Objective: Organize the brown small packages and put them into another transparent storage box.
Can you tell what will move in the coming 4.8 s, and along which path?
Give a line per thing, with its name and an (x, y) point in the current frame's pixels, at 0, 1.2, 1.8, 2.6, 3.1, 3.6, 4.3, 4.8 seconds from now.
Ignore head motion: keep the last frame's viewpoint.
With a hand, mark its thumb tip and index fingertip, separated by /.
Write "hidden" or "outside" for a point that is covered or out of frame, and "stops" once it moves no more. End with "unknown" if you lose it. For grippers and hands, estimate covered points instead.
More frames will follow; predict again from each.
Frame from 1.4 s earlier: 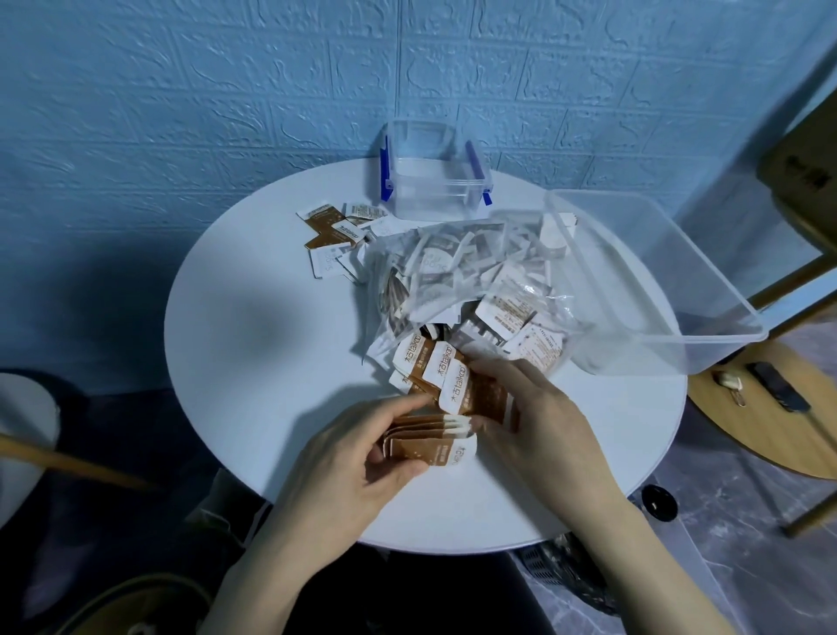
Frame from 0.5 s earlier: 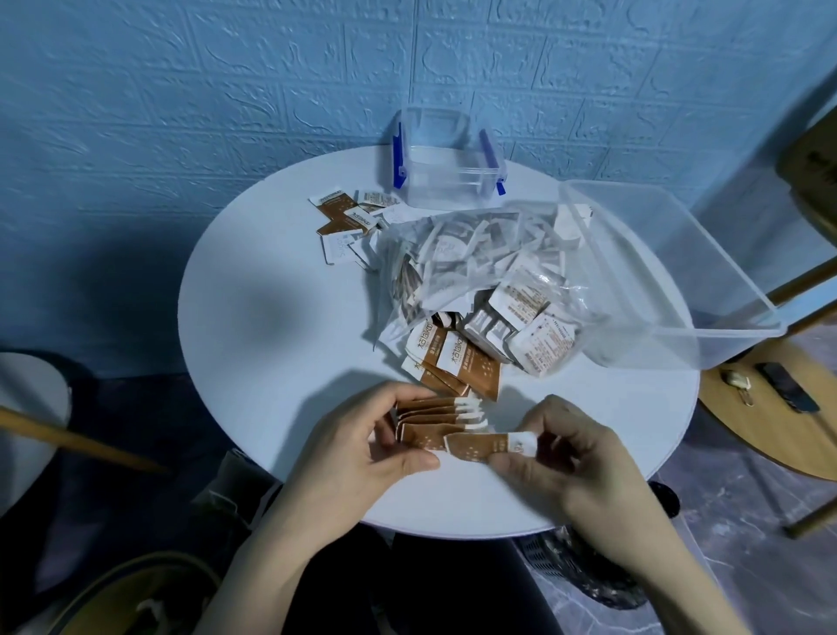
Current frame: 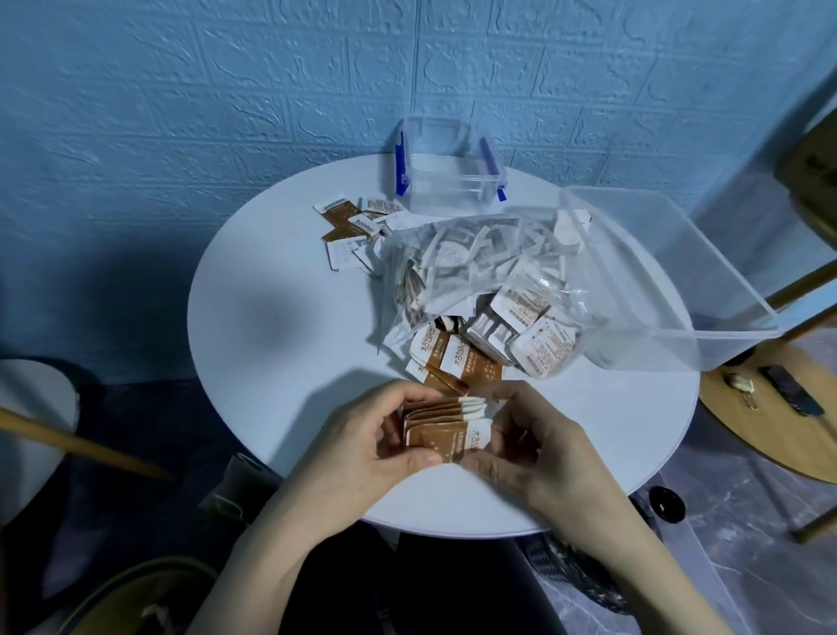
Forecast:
stack of brown sugar packets: (445, 426) (461, 271) (457, 116) (424, 139) stops
left hand: (442, 459)/(447, 397) (461, 312)/(447, 253) (431, 185)/(427, 161) (422, 180)/(434, 179) (422, 186)/(436, 179) (415, 179)/(424, 162) (422, 374)/(430, 363) (439, 373)/(407, 408)
right hand: (458, 460)/(467, 403) (475, 300)/(475, 272) (476, 129)/(470, 115) (427, 148)/(441, 133) (420, 151)/(432, 144) (446, 91)/(456, 87) (502, 420)/(495, 395) (464, 407)/(469, 378)

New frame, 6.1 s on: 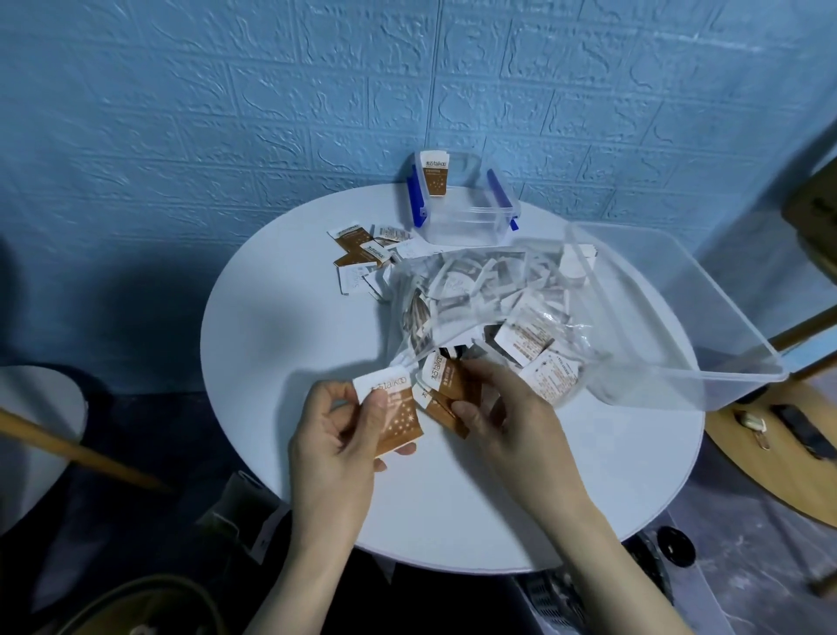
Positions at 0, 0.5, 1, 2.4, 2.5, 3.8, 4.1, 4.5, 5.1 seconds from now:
stack of brown sugar packets: (390, 410) (395, 409) (403, 411) (399, 406) (399, 409) (368, 392) (391, 399) (434, 400) (430, 472)
brown and white sugar packet: (451, 380) (456, 432) (470, 429) (414, 412) (413, 410) hidden hidden hidden hidden
brown and white sugar packet: hidden hidden hidden (472, 441) (455, 423) (382, 392) hidden hidden hidden
left hand: (378, 392)/(369, 402) (404, 415)/(380, 364) (418, 410)/(388, 363) (413, 414)/(385, 363) (413, 416)/(392, 367) (369, 396)/(356, 369) (399, 406)/(386, 377) (446, 420)/(416, 371) (443, 472)/(448, 411)
right hand: (456, 405)/(459, 362) (442, 432)/(466, 409) (474, 426)/(487, 433) (486, 432)/(502, 445) (474, 418)/(497, 432) (461, 393)/(476, 394) (454, 403)/(469, 404) (460, 415)/(482, 409) (448, 479)/(456, 461)

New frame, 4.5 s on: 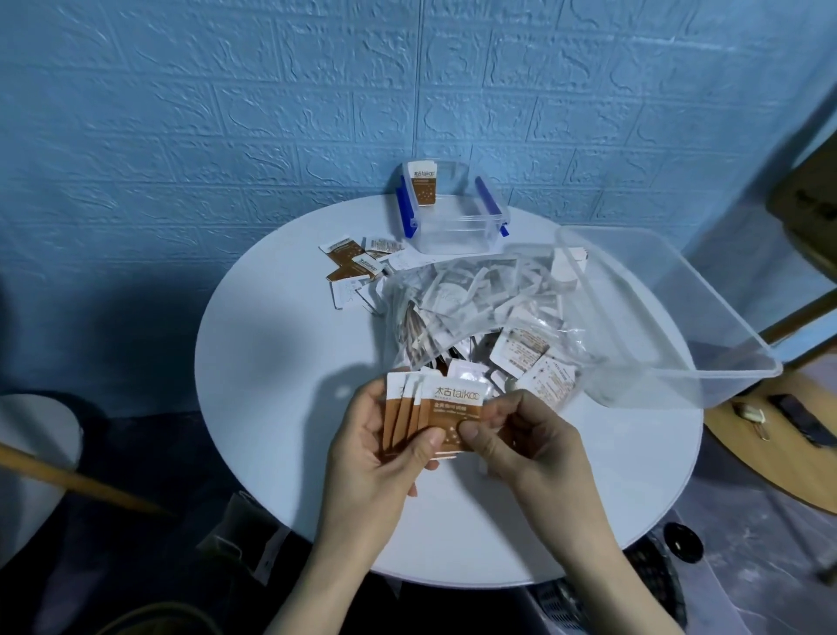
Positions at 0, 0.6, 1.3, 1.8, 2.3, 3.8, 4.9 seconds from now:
stack of brown sugar packets: (432, 414) (430, 487) (429, 426) (428, 428) (430, 419) (407, 480) (409, 464)
brown and white sugar packet: (545, 384) (545, 384) (554, 395) (573, 386) (464, 450) hidden hidden
left hand: (444, 433)/(412, 385) (444, 487)/(446, 425) (449, 439)/(417, 399) (436, 446)/(419, 403) (445, 448)/(424, 411) (412, 518)/(410, 433) (408, 494)/(404, 430)
right hand: (458, 428)/(480, 420) (449, 492)/(457, 475) (525, 407)/(545, 368) (589, 385)/(581, 385) (484, 446)/(509, 454) (405, 502)/(417, 444) (414, 493)/(423, 446)

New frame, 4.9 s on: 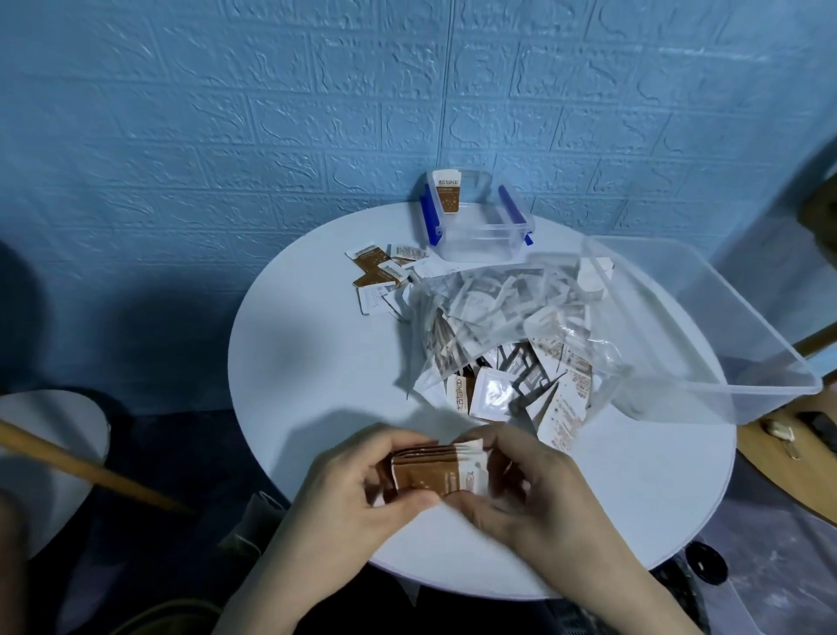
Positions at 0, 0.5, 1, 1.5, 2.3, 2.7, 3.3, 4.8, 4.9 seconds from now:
stack of brown sugar packets: (441, 471) (475, 249) (472, 193) (452, 201) stops
left hand: (439, 502)/(437, 438) (475, 279)/(460, 237) (462, 241)/(458, 212) (449, 238)/(458, 214) (449, 239)/(459, 212) (442, 219)/(447, 192) (443, 389)/(454, 353) (517, 495)/(496, 457) (521, 479)/(500, 440)
right hand: (447, 501)/(456, 454) (487, 272)/(480, 247) (482, 200)/(479, 184) (454, 211)/(467, 170) (454, 214)/(449, 169) (471, 181)/(472, 127) (570, 393)/(581, 330) (642, 440)/(645, 452) (652, 435)/(660, 448)

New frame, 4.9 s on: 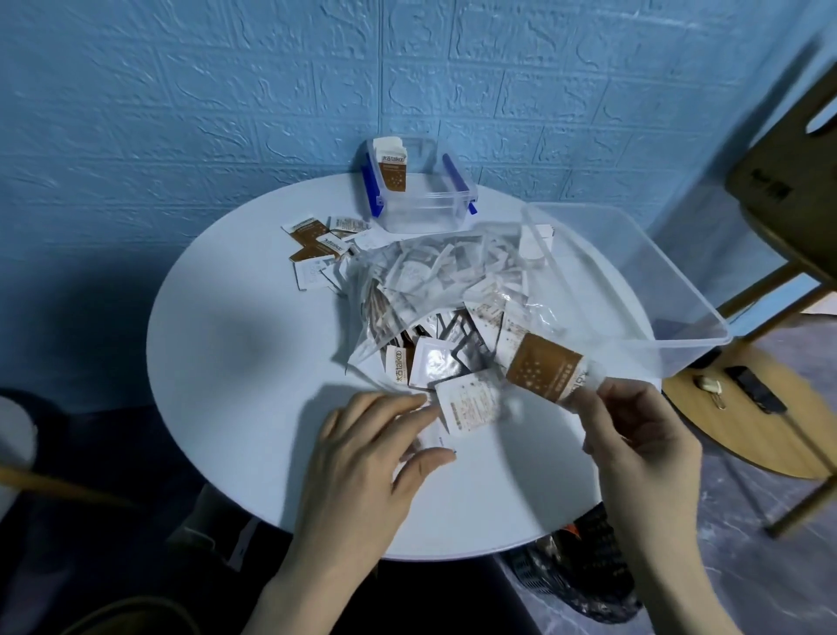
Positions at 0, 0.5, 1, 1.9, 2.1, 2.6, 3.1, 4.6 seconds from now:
stack of brown sugar packets: (552, 371) (433, 434) (393, 414) (399, 419) (390, 426) (412, 423) (425, 441) (415, 435)
brown and white sugar packet: (471, 401) (471, 401) (465, 403) (487, 397) (454, 406) (416, 420) hidden hidden
brown and white sugar packet: hidden hidden hidden hidden hidden hidden (511, 363) (519, 405)
left hand: (454, 442)/(436, 406) (436, 446)/(425, 412) (389, 412)/(385, 417) (392, 422)/(395, 381) (396, 427)/(399, 384) (413, 435)/(409, 389) (425, 468)/(441, 403) (420, 452)/(425, 393)
right hand: (579, 391)/(584, 402) (469, 436)/(472, 443) (440, 428)/(469, 388) (500, 390)/(510, 410) (475, 415)/(480, 427) (479, 381)/(480, 385) (472, 368)/(492, 333) (500, 416)/(526, 360)

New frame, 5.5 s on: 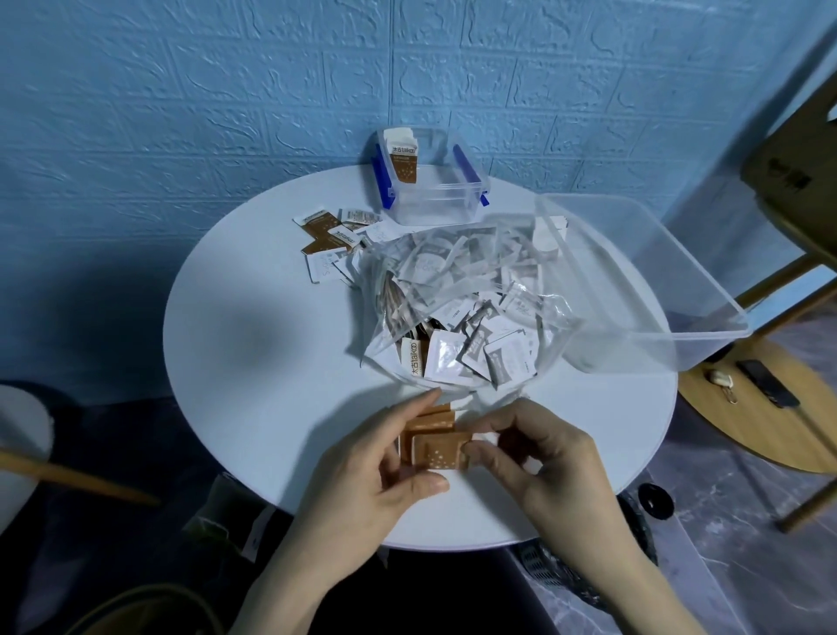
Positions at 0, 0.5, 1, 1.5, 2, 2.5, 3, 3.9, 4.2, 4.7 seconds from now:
stack of brown sugar packets: (429, 429) (432, 440) (430, 439) (431, 439) (430, 440) (443, 452) (441, 449) (436, 289) (458, 165) (420, 161)
brown and white sugar packet: hidden (519, 424) (553, 403) (545, 410) (457, 459) hidden hidden hidden hidden hidden
left hand: (446, 482)/(442, 394) (445, 464)/(442, 392) (442, 463)/(441, 398) (437, 464)/(441, 394) (447, 482)/(451, 399) (444, 474)/(445, 405) (439, 476)/(436, 413) (441, 328)/(428, 272) (413, 196)/(401, 176) (403, 191)/(405, 169)
right hand: (464, 450)/(470, 432) (488, 456)/(514, 403) (540, 414)/(533, 396) (538, 402)/(535, 410) (463, 469)/(467, 447) (451, 473)/(454, 436) (450, 471)/(447, 430) (449, 321)/(448, 287) (467, 187)/(474, 167) (426, 157)/(422, 147)

